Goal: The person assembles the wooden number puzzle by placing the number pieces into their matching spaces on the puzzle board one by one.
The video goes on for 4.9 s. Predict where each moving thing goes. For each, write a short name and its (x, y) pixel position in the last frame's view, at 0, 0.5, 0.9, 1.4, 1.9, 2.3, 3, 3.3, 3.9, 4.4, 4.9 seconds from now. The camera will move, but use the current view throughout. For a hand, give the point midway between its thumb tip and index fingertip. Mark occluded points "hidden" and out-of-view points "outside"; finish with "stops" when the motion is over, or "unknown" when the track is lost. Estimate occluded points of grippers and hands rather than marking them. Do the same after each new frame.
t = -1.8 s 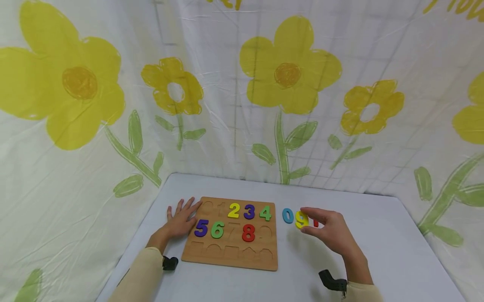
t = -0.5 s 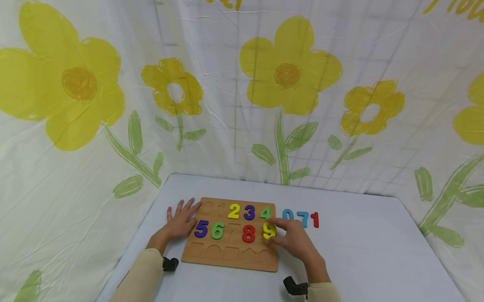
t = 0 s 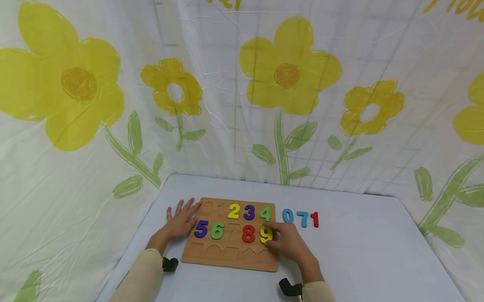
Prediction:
right hand: (260, 235) (259, 235) (264, 232) (283, 222) (306, 218) (321, 220) (326, 219) (320, 219) (314, 219) stops

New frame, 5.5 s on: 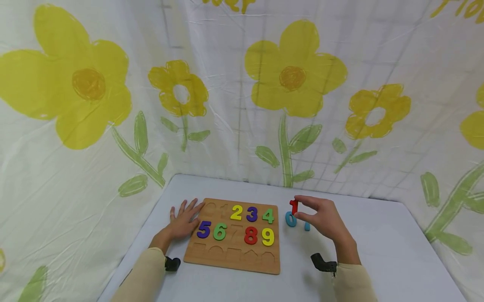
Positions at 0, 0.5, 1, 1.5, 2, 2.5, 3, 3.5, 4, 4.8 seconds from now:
red number 1 piece: (294, 206) (265, 196) (239, 191) (227, 201) (224, 210) stops
right hand: (292, 207) (262, 196) (235, 192) (223, 201) (219, 209) (218, 211) (218, 209) (229, 200) (251, 198) (293, 206)

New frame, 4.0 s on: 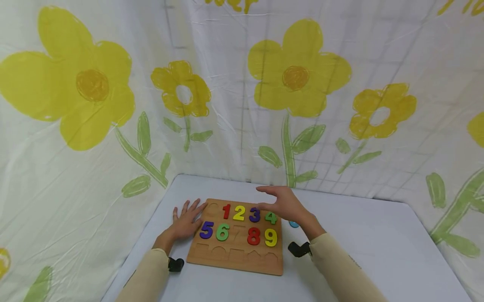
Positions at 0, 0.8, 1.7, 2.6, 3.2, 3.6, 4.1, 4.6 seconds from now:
blue number 7 piece: (310, 223) (310, 223) (310, 223) (311, 222) (313, 222) (309, 225) (294, 218) (275, 215)
right hand: (254, 199) (296, 207) (310, 220) (307, 222) (310, 222) (305, 224) (291, 219) (271, 215)

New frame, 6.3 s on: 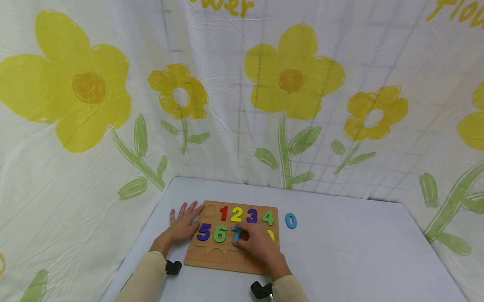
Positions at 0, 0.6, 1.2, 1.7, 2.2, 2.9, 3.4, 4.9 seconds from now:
right hand: (230, 236) (229, 237) (238, 226) (252, 216) (277, 209) (304, 210) (304, 215) (287, 221)

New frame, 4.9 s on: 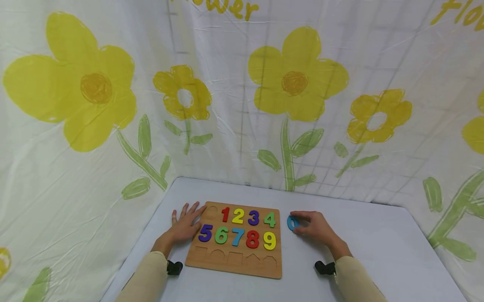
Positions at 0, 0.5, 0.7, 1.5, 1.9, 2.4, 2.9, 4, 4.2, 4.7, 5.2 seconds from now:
blue number 0 piece: (292, 223) (293, 223) (293, 218) (257, 192) (231, 186) (213, 197) (211, 208) (211, 212) stops
right hand: (289, 223) (290, 222) (289, 218) (254, 192) (227, 186) (208, 196) (206, 207) (207, 210) (214, 208) (259, 203) (307, 206)

